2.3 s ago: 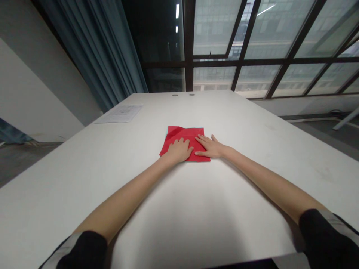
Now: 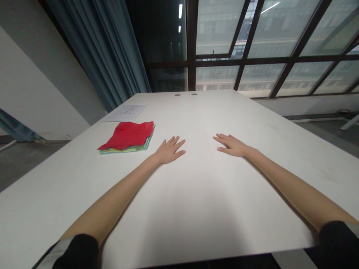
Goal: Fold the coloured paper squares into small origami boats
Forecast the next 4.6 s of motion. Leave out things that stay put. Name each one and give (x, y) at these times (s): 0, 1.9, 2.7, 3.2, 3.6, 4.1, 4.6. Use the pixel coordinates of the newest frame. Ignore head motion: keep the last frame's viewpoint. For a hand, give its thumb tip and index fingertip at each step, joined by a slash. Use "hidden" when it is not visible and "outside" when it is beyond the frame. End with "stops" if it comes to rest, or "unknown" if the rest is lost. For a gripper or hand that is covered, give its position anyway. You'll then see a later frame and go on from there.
red paper square: (128, 135) (135, 134) (170, 145) (180, 145) (191, 148) (197, 146) (198, 145)

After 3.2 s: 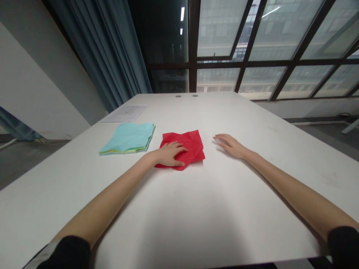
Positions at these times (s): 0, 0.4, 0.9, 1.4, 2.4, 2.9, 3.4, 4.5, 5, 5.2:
red paper square: (182, 149) (193, 152) (199, 150) (200, 148) (203, 153) (201, 156) (200, 154) (202, 154) stops
left hand: (185, 166)/(188, 151) (199, 169)/(199, 150) (187, 153)/(187, 145) (183, 150)/(179, 142) (179, 148)/(183, 146) (179, 147)/(184, 148) (196, 161)/(199, 149) (192, 163)/(191, 147) (190, 163)/(191, 147) (188, 152)/(186, 137)
right hand: (218, 144)/(212, 139) (213, 153)/(206, 146) (218, 152)/(213, 144) (219, 151)/(217, 139) (219, 148)/(215, 144) (224, 147)/(214, 149) (205, 159)/(200, 147) (216, 160)/(207, 146) (214, 152)/(209, 143) (213, 144)/(213, 141)

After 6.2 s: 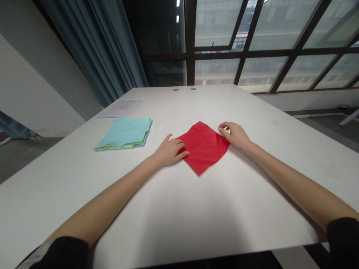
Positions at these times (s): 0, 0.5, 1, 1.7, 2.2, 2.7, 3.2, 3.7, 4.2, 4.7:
left hand: (188, 153)/(186, 151) (180, 147)/(179, 139) (178, 144)/(174, 138) (174, 144)/(178, 136) (174, 141)/(179, 140) (179, 143)/(186, 144) (193, 157)/(197, 145) unknown
right hand: (219, 129)/(218, 129) (218, 142)/(215, 141) (216, 143)/(215, 137) (217, 142)/(215, 136) (219, 141)/(215, 140) (217, 135)/(209, 136) (207, 157)/(200, 143) (215, 161)/(205, 142) (213, 152)/(213, 150) (215, 162)/(209, 152)

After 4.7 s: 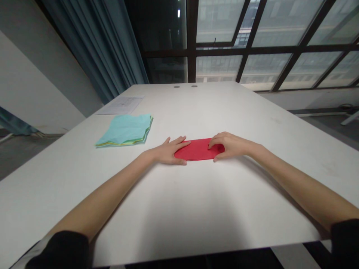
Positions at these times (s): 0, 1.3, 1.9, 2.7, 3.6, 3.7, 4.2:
left hand: (186, 164)/(191, 142) (183, 146)/(180, 131) (177, 145)/(177, 138) (170, 139)/(174, 139) (196, 152)/(193, 139) (196, 152)/(193, 139) (195, 156)/(186, 136)
right hand: (215, 160)/(209, 150) (221, 123)/(221, 129) (218, 142)/(215, 133) (221, 139)/(217, 137) (201, 151)/(197, 138) (201, 152)/(197, 138) (207, 159)/(203, 138)

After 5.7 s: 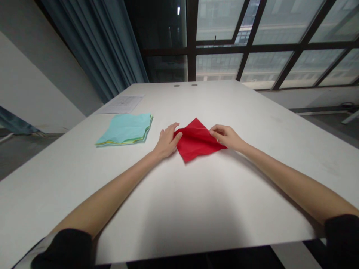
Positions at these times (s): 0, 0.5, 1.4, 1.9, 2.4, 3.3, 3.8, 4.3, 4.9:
red paper square: (197, 140) (200, 144) (197, 142) (198, 140) (200, 148) (202, 149) (198, 150) stops
left hand: (182, 134)/(180, 125) (191, 158)/(189, 144) (176, 141)/(176, 136) (174, 141)/(174, 135) (168, 139)/(174, 140) (188, 146)/(190, 144) (192, 154)/(190, 137) unknown
right hand: (211, 133)/(210, 135) (218, 134)/(215, 128) (216, 140)/(214, 133) (218, 140)/(216, 136) (227, 137)/(216, 139) (202, 148)/(198, 139) (205, 153)/(202, 138) (209, 158)/(202, 139) (208, 150)/(207, 152)

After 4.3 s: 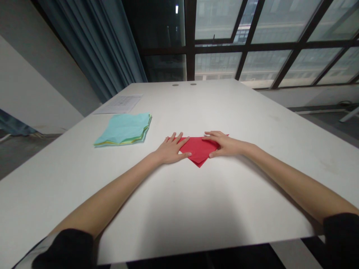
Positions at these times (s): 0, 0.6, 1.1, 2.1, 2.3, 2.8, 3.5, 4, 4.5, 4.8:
red paper square: (198, 149) (197, 150) (201, 140) (196, 134) (197, 135) (198, 140) (200, 146) (193, 136) (201, 145) (205, 149)
right hand: (209, 158)/(202, 139) (208, 150)/(206, 152) (219, 122)/(219, 126) (211, 135)/(211, 128) (213, 132)/(212, 126) (212, 128)/(210, 128) (210, 128)/(203, 133) (201, 143)/(201, 132) (207, 138)/(207, 127) (205, 142)/(204, 130)

